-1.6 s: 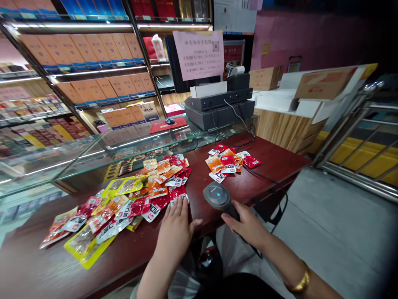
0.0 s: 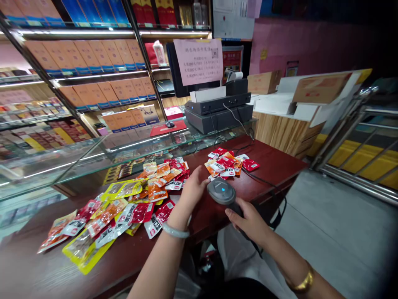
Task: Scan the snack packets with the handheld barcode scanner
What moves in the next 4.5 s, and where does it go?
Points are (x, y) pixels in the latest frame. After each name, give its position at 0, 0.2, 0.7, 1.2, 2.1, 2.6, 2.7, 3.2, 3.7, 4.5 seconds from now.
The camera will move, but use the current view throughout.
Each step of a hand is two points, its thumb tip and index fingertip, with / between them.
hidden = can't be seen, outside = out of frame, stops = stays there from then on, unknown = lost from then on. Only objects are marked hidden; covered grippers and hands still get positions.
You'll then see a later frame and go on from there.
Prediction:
gray handheld barcode scanner: (224, 194) (225, 196) (222, 199) (221, 205) (227, 198) (236, 202) (228, 205) (210, 212) (216, 203) (234, 198)
red and white snack packet: (215, 167) (223, 156) (223, 156) (223, 156) hidden hidden hidden hidden hidden hidden
red and white snack packet: (178, 181) (183, 179) (188, 188) (193, 203) (204, 177) (226, 163) (226, 163) (226, 163) (226, 163) hidden
red and white snack packet: (159, 218) (159, 218) (159, 218) (159, 218) (159, 218) (159, 218) (169, 215) (166, 218) (194, 196) (242, 187)
left hand: (205, 180)/(202, 168) (179, 187)/(181, 173) (177, 200)/(188, 189) (189, 209)/(180, 205) (207, 183)/(196, 181) (203, 203)/(198, 189) (175, 215)/(169, 206) (162, 222)/(156, 215) (192, 199)/(186, 198) (212, 177)/(206, 168)
right hand: (223, 209)/(223, 208) (224, 210)/(224, 209) (222, 214)/(220, 209) (221, 219)/(221, 215) (227, 212)/(225, 209) (236, 216)/(234, 213) (229, 220)/(230, 219) (211, 230)/(211, 225) (216, 219)/(215, 214) (232, 212)/(229, 206)

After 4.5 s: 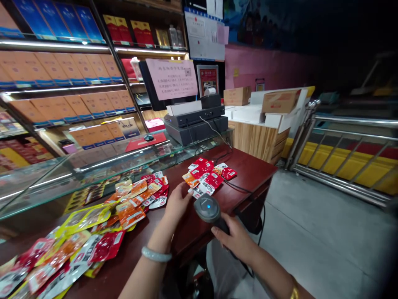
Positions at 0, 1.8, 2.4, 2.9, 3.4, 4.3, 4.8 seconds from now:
gray handheld barcode scanner: (210, 212) (207, 206) (214, 207) (201, 218) (201, 219) (205, 214) (208, 214)
red and white snack packet: (159, 198) (190, 194) (206, 180) stops
orange snack packet: (131, 217) (131, 217) (131, 217) (151, 220) (165, 205) (184, 185) (213, 170)
orange snack packet: hidden (156, 195) (156, 195) (156, 195) (156, 195) (156, 195) (161, 187)
left hand: (190, 191)/(184, 182) (195, 197)/(187, 196) (176, 200)/(173, 191) (149, 226)/(139, 217) unknown
right hand: (208, 228)/(207, 221) (205, 221)/(205, 216) (213, 222)/(212, 218) (202, 234)/(200, 228) (202, 237)/(200, 229) (204, 231)/(202, 220) (209, 230)/(207, 221)

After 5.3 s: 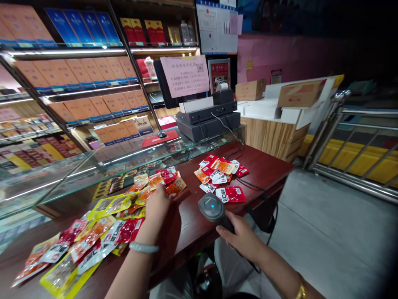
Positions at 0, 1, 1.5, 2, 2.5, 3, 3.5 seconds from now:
gray handheld barcode scanner: (214, 211) (219, 205) (217, 207) (216, 203) (227, 201) (234, 198) (215, 207)
orange snack packet: (175, 187) (224, 179) stops
red and white snack packet: hidden (170, 190) (179, 186) (195, 194) (216, 176) (211, 168) (208, 170)
red and white snack packet: hidden hidden hidden (169, 189) (169, 189) (169, 189) (160, 197)
left hand: (175, 194)/(167, 191) (194, 182)/(190, 174) (180, 193)/(168, 187) (197, 200)/(189, 196) (216, 184)/(210, 179) (212, 180)/(208, 175) (175, 209)/(168, 199)
right hand: (214, 226)/(212, 218) (218, 220)/(216, 214) (218, 222)/(216, 215) (214, 219)/(213, 214) (226, 216)/(224, 210) (233, 211)/(231, 207) (215, 222)/(213, 216)

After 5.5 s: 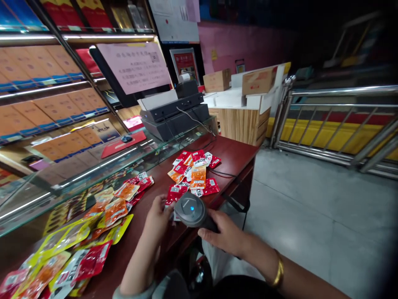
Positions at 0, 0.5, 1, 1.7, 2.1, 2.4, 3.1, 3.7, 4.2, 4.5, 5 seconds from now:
gray handheld barcode scanner: (193, 213) (209, 200) (217, 194) (193, 183) (140, 173) (144, 174) (149, 167) (148, 170) (151, 162) (151, 165) (151, 168)
red and white snack packet: (175, 195) (184, 164) (180, 167) hidden hidden hidden hidden hidden hidden hidden hidden
orange snack packet: hidden hidden (126, 191) (126, 191) (125, 192) (125, 191) (121, 183) (110, 174) (118, 172) (136, 184) (136, 184)
red and white snack packet: hidden hidden hidden hidden hidden hidden (140, 194) (140, 194) (140, 194) (140, 194) (136, 183)
left hand: (177, 200)/(170, 197) (186, 166)/(183, 161) (216, 208)/(216, 195) (185, 187)/(182, 172) (133, 190)/(112, 192) (131, 194)/(108, 190) (114, 187)/(118, 192) (120, 180)/(121, 185) (134, 177)/(134, 181) (137, 188)/(136, 188) (144, 188)/(138, 190)
right hand: (197, 233)/(193, 221) (212, 217)/(211, 211) (217, 210)/(216, 206) (192, 196)/(199, 197) (136, 183)/(150, 183) (143, 181)/(155, 182) (151, 173)/(161, 175) (149, 178)/(161, 178) (154, 168)/(161, 171) (153, 171)/(164, 174) (154, 174)/(164, 176)

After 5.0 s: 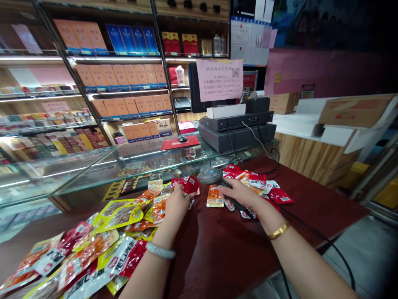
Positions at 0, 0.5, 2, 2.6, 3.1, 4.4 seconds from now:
gray handheld barcode scanner: (213, 178) (214, 175) (208, 183) (205, 190) (207, 186) (204, 192)
red and white snack packet: (190, 187) (191, 185) (224, 213) stops
orange snack packet: (161, 208) (161, 208) (183, 196) (179, 193) (205, 205) (205, 205)
left hand: (192, 194)/(185, 192) (194, 189)/(185, 189) (181, 185)/(173, 184) (177, 183)/(169, 182) (195, 192)/(190, 189) (184, 224)/(183, 210)
right hand: (216, 187)/(221, 192) (217, 184)/(221, 189) (210, 194)/(218, 197) (208, 200)/(215, 202) (212, 195)/(218, 199) (208, 201)/(215, 203)

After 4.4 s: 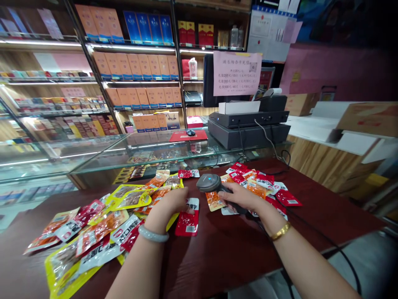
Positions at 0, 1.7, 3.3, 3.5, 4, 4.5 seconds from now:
gray handheld barcode scanner: (211, 184) (216, 177) (216, 174) (216, 175) stops
red and white snack packet: (188, 217) (236, 172) stops
red and white snack packet: (188, 174) (194, 177) (206, 190) (210, 202) stops
small yellow snack packet: (173, 182) (173, 182) (173, 182) (173, 182) (179, 184) (188, 187)
left hand: (189, 213)/(188, 200) (200, 184)/(198, 185) (207, 196)/(201, 181) (194, 195)/(189, 178) (197, 205)/(193, 193) (185, 194)/(177, 193)
right hand: (215, 193)/(221, 196) (218, 185)/(222, 190) (219, 183)/(223, 188) (218, 184)/(223, 189) stops

